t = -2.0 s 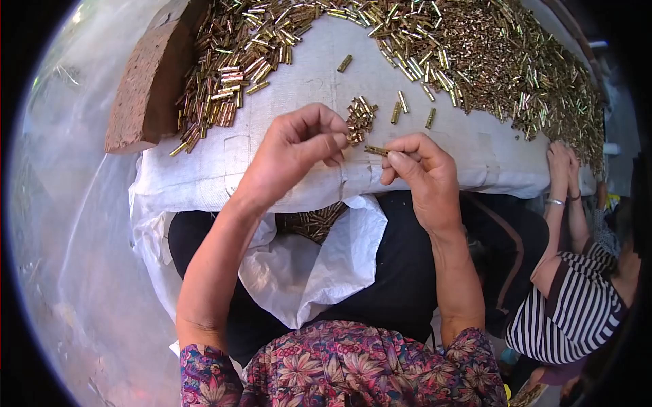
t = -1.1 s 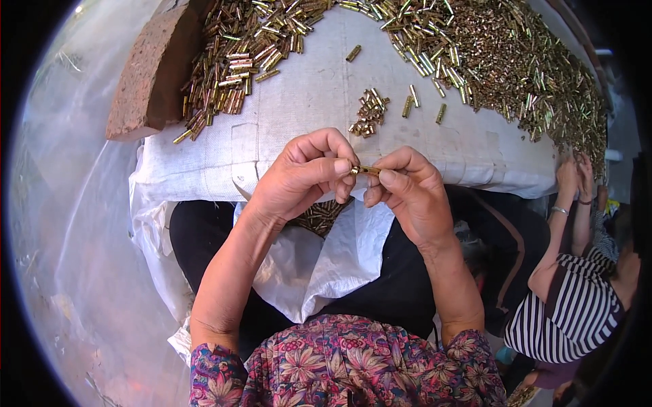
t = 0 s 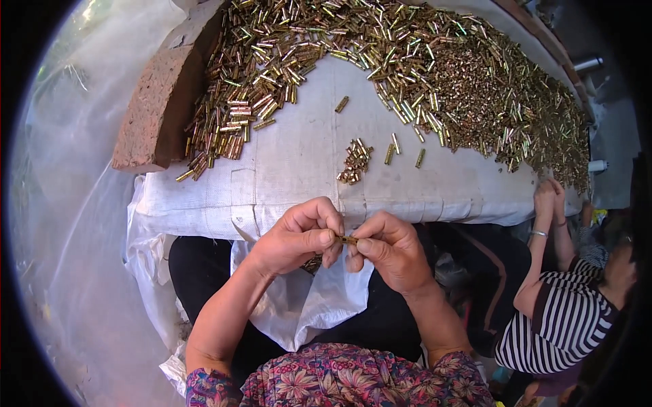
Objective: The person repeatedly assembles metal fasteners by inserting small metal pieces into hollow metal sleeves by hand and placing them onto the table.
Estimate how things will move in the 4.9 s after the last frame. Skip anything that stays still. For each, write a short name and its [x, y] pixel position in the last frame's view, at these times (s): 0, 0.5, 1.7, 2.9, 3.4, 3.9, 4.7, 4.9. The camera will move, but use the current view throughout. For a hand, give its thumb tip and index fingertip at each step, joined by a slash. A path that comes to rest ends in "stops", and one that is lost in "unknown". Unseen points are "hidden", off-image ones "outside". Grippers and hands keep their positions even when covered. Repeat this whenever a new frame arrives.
brass-colored metal sleeve: [347, 240] [333, 247] hidden hidden hidden hidden hidden hidden
brass-colored metal sleeve: [341, 104] [341, 104] hidden [374, 200] [509, 179] [445, 192] [355, 231] [355, 230]
left hand: [330, 234]/[334, 234] [315, 240]/[313, 241] [347, 163]/[348, 160] [82, 240]/[91, 241] unknown
right hand: [362, 242]/[358, 241] [354, 230]/[349, 223] [366, 105]/[367, 100] [399, 195]/[380, 182] [540, 200]/[535, 188] [445, 192]/[439, 180] [371, 233]/[369, 226] [369, 234]/[369, 228]

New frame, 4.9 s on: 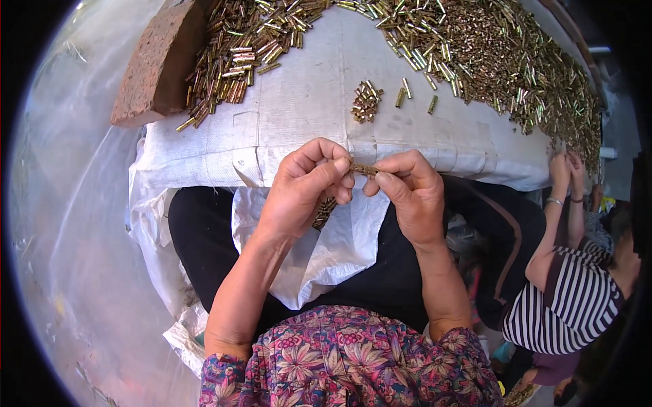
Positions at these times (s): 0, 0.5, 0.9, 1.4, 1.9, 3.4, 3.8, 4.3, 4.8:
brass-colored metal sleeve: [365, 170] [362, 186] [350, 195] hidden hidden hidden hidden hidden hidden
brass-colored metal sleeve: [372, 89] [372, 89] [372, 89] [372, 85] [369, 86] [369, 141] [358, 170] hidden hidden
left hand: [342, 159]/[346, 161] [343, 172]/[350, 174] [338, 172]/[336, 168] [351, 87]/[356, 80] [351, 83]/[351, 78] [352, 137]/[352, 137] [336, 169]/[335, 166] [349, 93]/[359, 85] [354, 89]/[355, 82]
right hand: [380, 177]/[381, 170] [377, 187]/[376, 184] [371, 190]/[370, 185] [381, 90]/[384, 86] [381, 97]/[386, 91] [383, 142]/[382, 142] [368, 167]/[365, 166] [410, 97]/[404, 82] [413, 97]/[408, 87]

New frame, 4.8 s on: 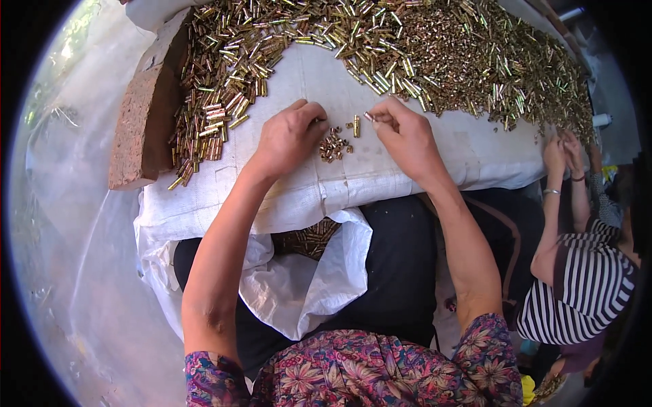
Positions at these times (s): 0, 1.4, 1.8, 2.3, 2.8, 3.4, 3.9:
brass-colored metal sleeve: [372, 118] [337, 190] [330, 213] hidden hidden hidden hidden
brass-colored metal sleeve: [357, 126] [357, 126] [357, 126] [357, 126] [357, 124] [344, 156] [322, 187]
small metal cone nut: hidden hidden hidden hidden hidden [311, 151] [322, 185]
left hand: [323, 128]/[324, 120] [327, 191]/[328, 191] [325, 211]/[323, 206] [297, 182]/[297, 178] [318, 146]/[320, 137] [308, 153]/[306, 154] [313, 184]/[315, 183]
right hand: [382, 124]/[375, 115] [362, 177]/[359, 183] [351, 193]/[348, 201] [356, 168]/[357, 159] [361, 131]/[358, 114] [360, 155]/[353, 153] [348, 182]/[342, 178]

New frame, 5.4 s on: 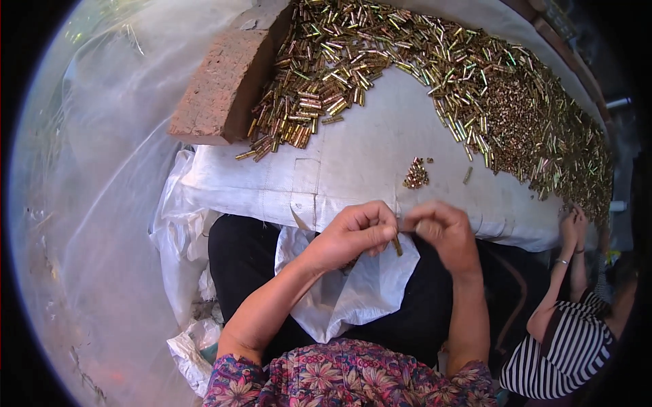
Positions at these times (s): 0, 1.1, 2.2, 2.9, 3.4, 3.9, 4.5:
handful of metal sleeves: [311, 110] [336, 102] [428, 133] [442, 163] [445, 172] stops
brass-colored metal sleeve: hidden hidden hidden hidden [468, 161] [454, 198] [409, 246]
small metal cone nut: hidden hidden hidden hidden hidden [396, 195] [400, 246]
left hand: [395, 235]/[391, 239] [383, 248]/[386, 239] [393, 164]/[396, 159] [401, 162]/[402, 156] [406, 159]/[405, 154] [392, 196]/[393, 192] [394, 245]/[393, 238]
right hand: [413, 221]/[409, 216] [310, 118]/[320, 110] [411, 134]/[421, 126] [445, 165]/[449, 158] [468, 165]/[465, 163] [456, 201]/[454, 198] [424, 239]/[425, 239]

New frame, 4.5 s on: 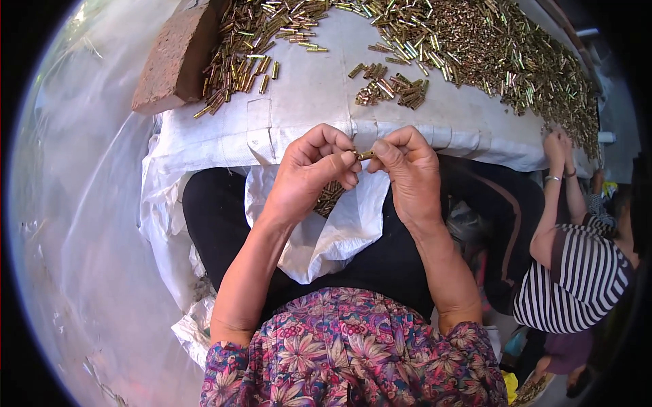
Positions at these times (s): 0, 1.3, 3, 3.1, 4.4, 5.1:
brass-colored metal sleeve: [367, 155] [373, 160] [365, 174] [365, 172] hidden hidden
left hand: [349, 154]/[348, 149] [361, 158]/[359, 160] [359, 177]/[357, 177] [357, 174]/[355, 174] [371, 101]/[366, 94] [367, 217]/[377, 201]
right hand: [382, 145]/[385, 147] [391, 151]/[389, 156] [381, 161]/[365, 166] [378, 162]/[365, 168] [432, 58]/[432, 63] [415, 120]/[405, 121]

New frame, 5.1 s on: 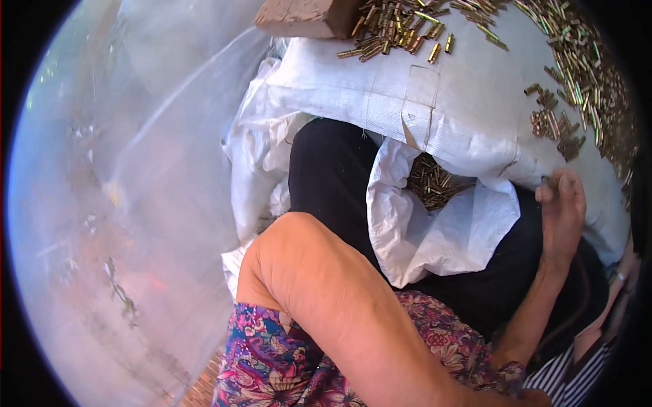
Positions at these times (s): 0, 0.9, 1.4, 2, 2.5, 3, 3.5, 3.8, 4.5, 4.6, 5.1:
brass-colored metal sleeve: [549, 181] [527, 199] [527, 203] [520, 202] [520, 222] hidden hidden hidden hidden hidden hidden
brass-colored metal sleeve: hidden hidden hidden hidden hidden hidden hidden [555, 111] [548, 153] [551, 157] [544, 145]
small metal cone nut: hidden [506, 189] [520, 200] hidden hidden hidden hidden hidden hidden hidden hidden
left hand: [506, 269]/[518, 254] [505, 201]/[505, 201] [518, 193]/[516, 193] [517, 194]/[511, 193] [516, 215]/[514, 213] [512, 129]/[512, 123] [521, 114]/[521, 105] [526, 120]/[524, 109] [524, 112]/[523, 105] [521, 112]/[519, 104] [523, 119]/[521, 109]
right hand: [566, 175]/[557, 169] [542, 199]/[535, 196] [539, 205]/[534, 202] [529, 207]/[526, 205] [530, 226]/[522, 227] [558, 128]/[561, 126] [535, 98]/[545, 92] [561, 111]/[566, 111] [554, 158]/[558, 157] [556, 160]/[561, 157] [547, 157]/[549, 153]

